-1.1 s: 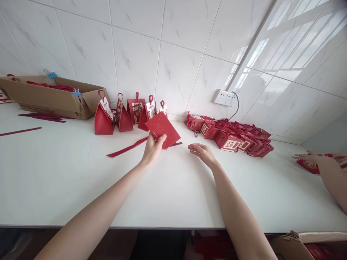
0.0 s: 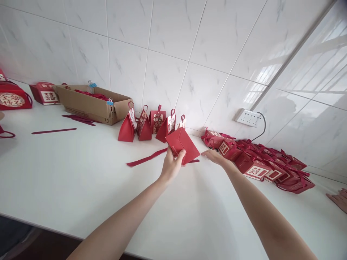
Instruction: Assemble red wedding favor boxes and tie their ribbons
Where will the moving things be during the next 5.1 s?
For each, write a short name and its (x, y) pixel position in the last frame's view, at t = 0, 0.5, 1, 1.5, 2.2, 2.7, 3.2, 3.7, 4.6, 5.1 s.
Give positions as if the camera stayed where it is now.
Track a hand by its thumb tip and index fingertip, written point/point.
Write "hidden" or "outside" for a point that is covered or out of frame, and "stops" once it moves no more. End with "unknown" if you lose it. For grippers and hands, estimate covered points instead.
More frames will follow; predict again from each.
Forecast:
red triangular favor box with wedding couple card and window: (183, 145) (183, 145) (183, 145) (199, 153) (194, 167) (195, 168) (204, 183) stops
left hand: (185, 150)/(180, 142) (186, 150)/(182, 145) (185, 150)/(181, 145) (200, 173)/(201, 161) (195, 162)/(191, 154) (196, 164)/(193, 157) (204, 168)/(202, 159) (205, 166)/(201, 163) stops

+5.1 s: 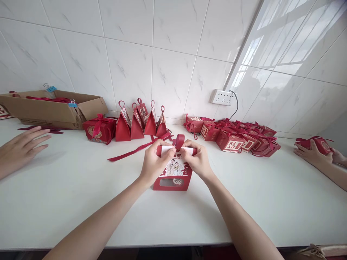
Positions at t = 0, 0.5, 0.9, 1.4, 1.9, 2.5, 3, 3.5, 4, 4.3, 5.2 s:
red triangular favor box with wedding couple card and window: (173, 169) (174, 170) (172, 168) (194, 187) (181, 185) (174, 171) stops
left hand: (174, 148)/(170, 149) (175, 150)/(174, 150) (172, 149)/(173, 150) (170, 146)/(173, 147) (178, 156)/(180, 158) (174, 151)/(168, 151) (176, 151)/(170, 154) (176, 151)/(168, 157) (176, 152)/(168, 158) (176, 152)/(168, 156) (176, 151)/(170, 155)
right hand: (181, 150)/(182, 153) (182, 152)/(181, 153) (179, 148)/(181, 145) (194, 143)/(180, 137) (197, 140)/(190, 146) (180, 150)/(179, 150) (182, 153)/(177, 154) (180, 152)/(179, 155) (180, 151)/(179, 155) (180, 146)/(177, 145) (181, 148)/(180, 150)

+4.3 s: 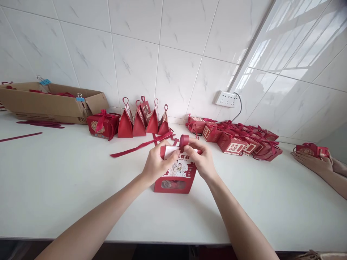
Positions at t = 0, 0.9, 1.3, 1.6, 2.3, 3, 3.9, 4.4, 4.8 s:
red triangular favor box with wedding couple card and window: (176, 171) (176, 171) (176, 171) (176, 170) (176, 171) (227, 193) (175, 178) (176, 182) (178, 184)
left hand: (179, 151)/(171, 155) (178, 150)/(172, 154) (179, 150)/(173, 154) (178, 150)/(173, 154) (177, 150)/(172, 154) (183, 159)/(185, 164) (177, 150)/(173, 155) (178, 152)/(171, 160) (179, 153)/(172, 161)
right hand: (183, 146)/(180, 144) (184, 147)/(183, 149) (184, 152)/(181, 152) (184, 152)/(181, 153) (183, 150)/(182, 152) (211, 141)/(203, 153) (184, 145)/(187, 153) (184, 150)/(184, 157) (186, 150)/(187, 159)

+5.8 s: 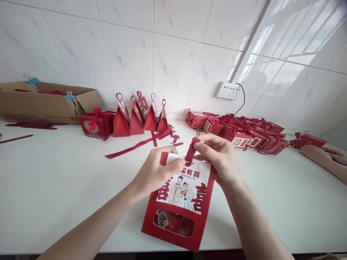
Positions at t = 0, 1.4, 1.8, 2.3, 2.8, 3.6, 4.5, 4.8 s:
red triangular favor box with wedding couple card and window: (179, 199) (179, 194) (197, 194) (244, 215) outside hidden hidden hidden
left hand: (185, 160)/(172, 169) (178, 153)/(169, 164) (160, 138)/(182, 155) (183, 157)/(197, 173) (243, 213)/(223, 214) unknown
right hand: (193, 143)/(194, 143) (188, 157)/(192, 166) (225, 134)/(214, 147) (225, 134)/(208, 140) (260, 189)/(265, 206) unknown

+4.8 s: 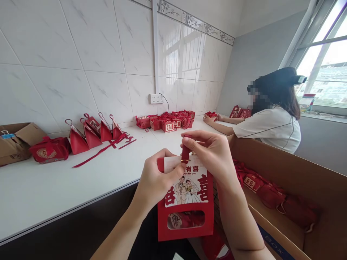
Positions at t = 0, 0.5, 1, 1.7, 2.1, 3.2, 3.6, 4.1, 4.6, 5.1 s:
red triangular favor box with wedding couple card and window: (185, 198) (188, 199) (187, 190) (219, 198) (210, 198) (202, 194) stops
left hand: (186, 165)/(175, 168) (187, 167)/(176, 169) (186, 163)/(177, 170) (218, 166)/(212, 174) (209, 161)/(209, 162) (208, 178)/(201, 180) (206, 175)/(197, 179) (208, 178)/(198, 180) (209, 171)/(198, 179) (204, 170)/(198, 178)
right hand: (182, 139)/(180, 137) (182, 140)/(180, 140) (199, 181)/(196, 162) (239, 185)/(232, 185) (230, 191)/(225, 188) (209, 171)/(208, 171) (206, 170)/(208, 173) (207, 166)/(209, 174) stops

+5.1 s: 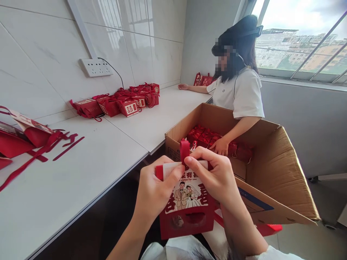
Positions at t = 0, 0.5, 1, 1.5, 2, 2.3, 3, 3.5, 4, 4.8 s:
red triangular favor box with wedding couple card and window: (186, 200) (186, 205) (189, 211) (184, 235) (191, 227) (204, 212) (247, 178) (236, 146) (216, 159) (228, 140)
left hand: (183, 165)/(178, 176) (181, 165)/(174, 179) (185, 170)/(178, 179) (202, 163)/(211, 167) (205, 151)/(205, 162) (202, 158)/(192, 166) (199, 149)/(199, 146) (202, 157)/(203, 158) (200, 159)/(203, 159) (199, 159)/(203, 157)
right hand: (186, 157)/(188, 168) (189, 163)/(184, 167) (206, 155)/(191, 158) (212, 163)/(209, 154) (212, 146)/(207, 141) (224, 144)/(225, 146) (266, 128)/(263, 136) (251, 128)/(248, 130) (227, 154)/(224, 156) (245, 120)/(248, 120)

